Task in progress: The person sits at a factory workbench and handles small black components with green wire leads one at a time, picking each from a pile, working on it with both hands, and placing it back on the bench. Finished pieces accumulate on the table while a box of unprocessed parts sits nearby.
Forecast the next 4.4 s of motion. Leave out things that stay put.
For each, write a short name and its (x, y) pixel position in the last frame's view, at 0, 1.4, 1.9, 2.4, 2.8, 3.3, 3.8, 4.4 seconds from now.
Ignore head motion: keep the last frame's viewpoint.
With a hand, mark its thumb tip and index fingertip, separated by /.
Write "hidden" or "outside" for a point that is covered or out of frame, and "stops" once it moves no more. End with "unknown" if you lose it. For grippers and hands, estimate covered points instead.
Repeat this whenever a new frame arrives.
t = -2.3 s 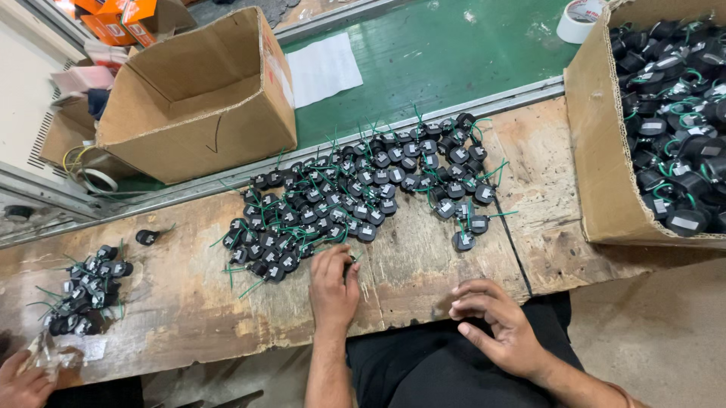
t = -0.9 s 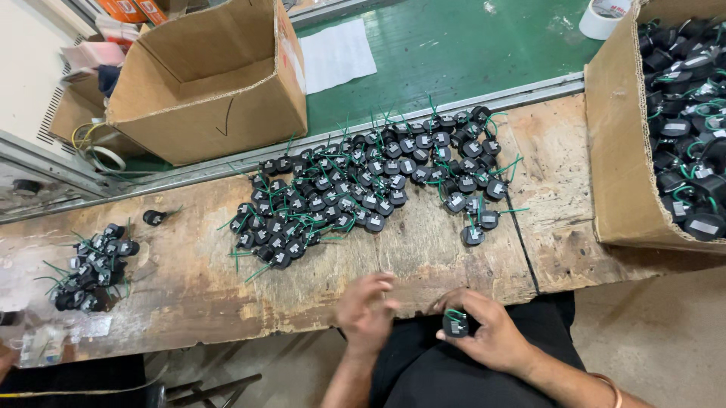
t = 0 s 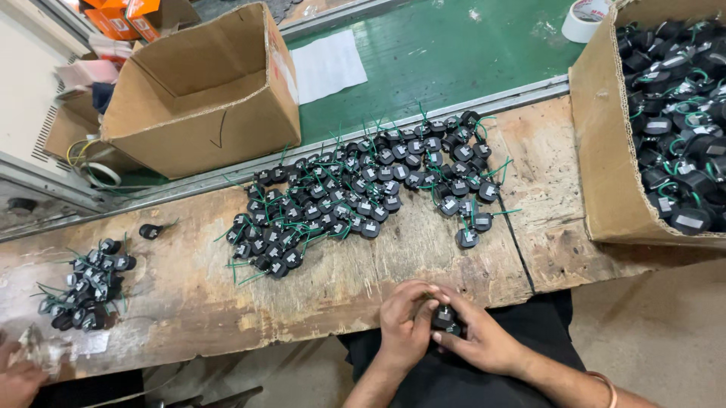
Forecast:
black round component with green wire: (444, 315) (456, 328) (455, 323) hidden hidden hidden hidden hidden
black round component with green wire: hidden (291, 268) (289, 254) (449, 320) (451, 317) (473, 320) (470, 322) (455, 334)
black round component with green wire: hidden hidden hidden hidden (266, 286) (266, 286) (286, 278) (430, 328)
left hand: (432, 302)/(430, 293) (299, 255)/(292, 252) (289, 254)/(282, 244) (437, 299)/(439, 290) (451, 318)/(435, 314) (286, 297)/(264, 296) (286, 288)/(276, 276) (424, 309)/(424, 302)
right hand: (438, 337)/(429, 287) (442, 333)/(432, 331) (441, 326)/(434, 325) (434, 335)/(422, 301) (437, 330)/(441, 310) (447, 334)/(457, 319) (443, 338)/(454, 321) (428, 354)/(418, 318)

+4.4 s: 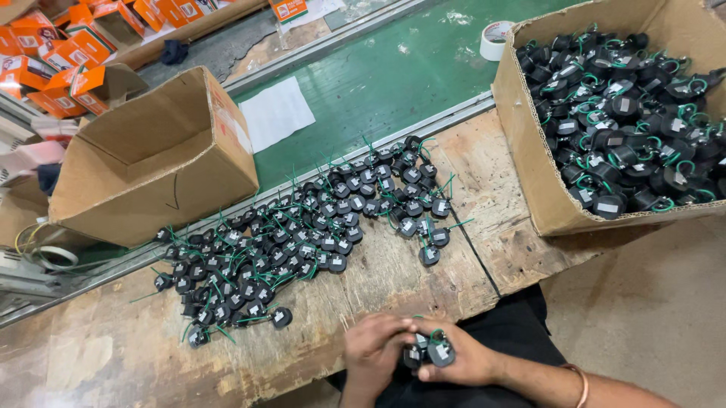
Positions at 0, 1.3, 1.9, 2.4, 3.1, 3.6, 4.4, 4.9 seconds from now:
black round component with green wire: (441, 352) (450, 352) (663, 257) hidden hidden hidden hidden hidden
black round component with green wire: (415, 351) (427, 346) (632, 232) hidden hidden hidden hidden hidden
black round component with green wire: hidden hidden hidden hidden (223, 352) (428, 338) (448, 351) (444, 341)
black round component with green wire: hidden hidden hidden (263, 331) (263, 331) (263, 331) (263, 331) (342, 341)
left hand: (407, 333)/(405, 326) (421, 329)/(409, 336) (238, 340)/(197, 342) (273, 324)/(259, 323) (195, 352)/(198, 338) (409, 318)/(419, 309) (361, 339)/(351, 331) (272, 333)/(280, 315)
right hand: (418, 379)/(403, 343) (433, 364)/(422, 330) (603, 238)/(620, 213) (656, 159)/(661, 149) (438, 360)/(422, 334) (420, 364)/(401, 328) (433, 371)/(433, 343) (433, 355)/(417, 329)

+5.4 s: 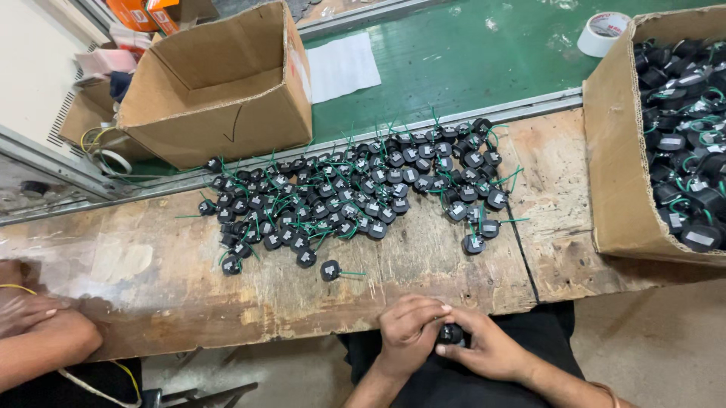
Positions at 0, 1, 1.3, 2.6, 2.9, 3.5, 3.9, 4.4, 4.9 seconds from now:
black round component with green wire: (449, 333) (461, 340) (465, 318) hidden hidden hidden hidden hidden hidden
black round component with green wire: (330, 270) (330, 265) (331, 274) (478, 336) (471, 345) (468, 335) (480, 343) (477, 353) (497, 320)
black round component with green wire: (305, 257) (305, 257) (305, 257) (305, 257) (318, 275) (450, 330) (452, 340) (446, 351) (469, 313)
left hand: (447, 315)/(446, 308) (322, 291)/(333, 269) (352, 282)/(348, 275) (309, 261)/(298, 259) (332, 269)/(317, 266) (445, 321)/(444, 312) (445, 345)/(439, 336) (376, 302)/(378, 308) (324, 264)/(300, 250)
right hand: (434, 350)/(431, 320) (443, 345)/(424, 324) (447, 326)/(435, 302) (445, 352)/(462, 336) (440, 364)/(456, 346) (438, 345)/(436, 309) (446, 362)/(441, 336) (447, 373)/(439, 343) (472, 330)/(454, 307)

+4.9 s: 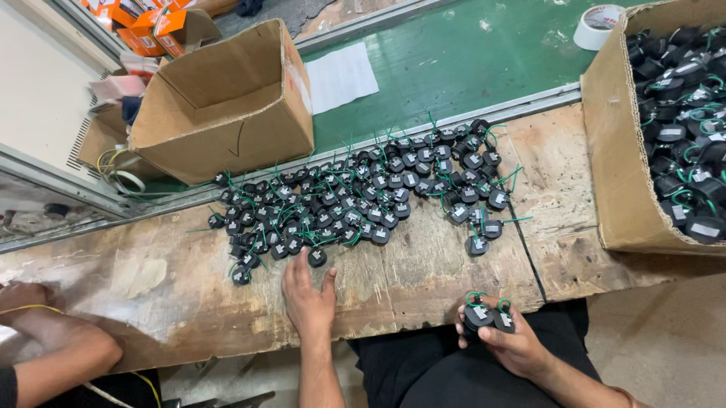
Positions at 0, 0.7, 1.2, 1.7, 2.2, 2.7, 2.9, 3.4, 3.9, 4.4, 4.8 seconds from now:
black round component with green wire: (503, 321) (488, 321) (496, 323) (505, 322) (507, 324) (506, 314) (496, 314) (499, 330) (515, 306) (528, 324) outside
black round component with green wire: (478, 315) (466, 307) (473, 312) (482, 314) (484, 314) (488, 299) (481, 295) (489, 310) (505, 286) (510, 302) outside
black round component with green wire: (316, 257) (454, 337) (453, 333) (462, 335) (464, 336) (466, 311) (452, 303) (461, 299) (477, 289) (485, 302) hidden
black round component with green wire: hidden (350, 236) (350, 236) (350, 236) (345, 250) (363, 288) (455, 333) (455, 320) (479, 311) (487, 329) hidden
black round component with green wire: hidden hidden hidden hidden hidden (342, 240) (342, 240) (342, 240) (342, 240) (342, 240) (359, 261)
left hand: (332, 271)/(308, 258) (453, 322)/(445, 314) (454, 330)/(437, 323) (324, 260)/(316, 254) (327, 255)/(320, 247) (332, 294)/(336, 289) (425, 302)/(428, 302) (445, 325)/(436, 315) (363, 271)/(360, 272) (355, 259)/(331, 231) (353, 260)/(342, 254)
right hand: (482, 332)/(463, 309) (468, 333)/(452, 299) (465, 336)/(456, 308) (480, 340)/(465, 313) (482, 340)/(467, 312) (486, 319)/(472, 288) (478, 326)/(464, 289) (462, 331)/(472, 301) (493, 317)/(488, 275) (491, 336)/(489, 294) (708, 184)/outside

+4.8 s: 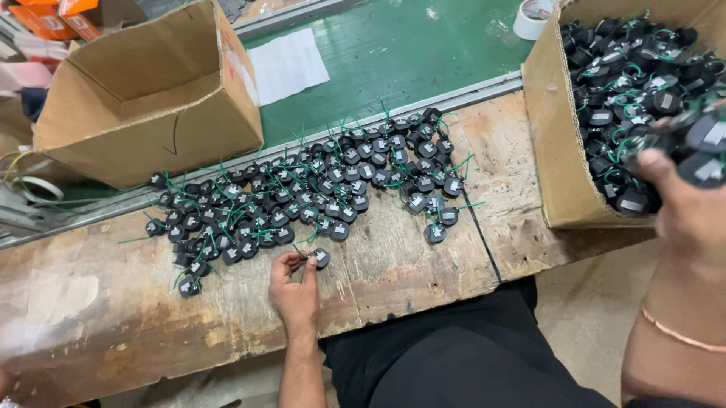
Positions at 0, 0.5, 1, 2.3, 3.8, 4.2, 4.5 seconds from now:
black round component with green wire: (320, 258) (308, 279) (425, 318) (435, 312) (434, 307) (438, 328) (431, 327)
black round component with green wire: hidden hidden hidden hidden (337, 307) (425, 321) (415, 319)
left hand: (314, 257)/(301, 253) (300, 277)/(296, 269) (412, 310)/(418, 302) (257, 233)/(227, 227) (336, 300)/(335, 295) (420, 313)/(422, 306) (416, 318)/(402, 314)
right hand: (632, 163)/(674, 128) (557, 218)/(563, 211) (417, 334)/(406, 307) (422, 324)/(424, 304) (423, 317)/(412, 283) (414, 338)/(410, 310) (410, 337)/(408, 310)

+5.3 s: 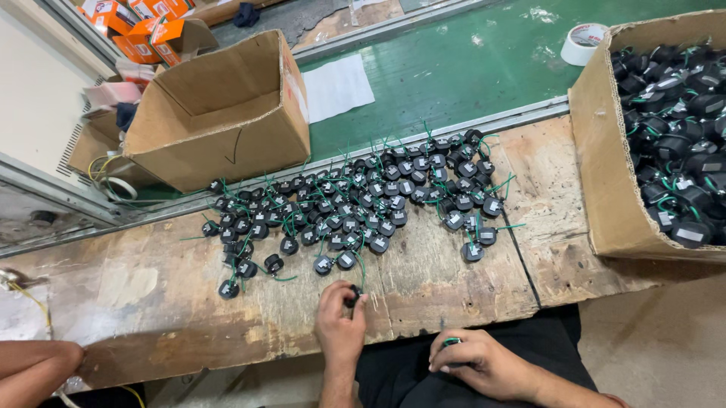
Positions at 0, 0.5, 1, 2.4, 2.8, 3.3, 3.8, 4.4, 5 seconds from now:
black round component with green wire: (353, 296) (452, 350) (449, 345) (480, 340) (465, 346) (464, 344) (479, 335) (484, 321) (484, 322)
black round component with green wire: (323, 264) (323, 264) (323, 264) (312, 293) (444, 341) (440, 334) (454, 330) (460, 316) (464, 306)
black round component with green wire: (346, 260) (346, 260) (346, 260) (346, 260) (346, 260) (346, 260) (346, 260) (350, 277) (453, 323)
left hand: (364, 298)/(352, 294) (454, 337)/(455, 326) (450, 337)/(440, 333) (322, 288)/(315, 278) (443, 331)/(437, 321) (433, 339)/(421, 328) (330, 276)/(318, 268) (354, 284)/(341, 271) (425, 312)/(419, 297)
right hand: (446, 370)/(437, 367) (435, 376)/(426, 333) (440, 360)/(438, 327) (445, 354)/(462, 339) (438, 358)/(436, 318) (433, 356)/(434, 330) (448, 355)/(440, 325) (459, 336)/(446, 307) (456, 331)/(447, 297)

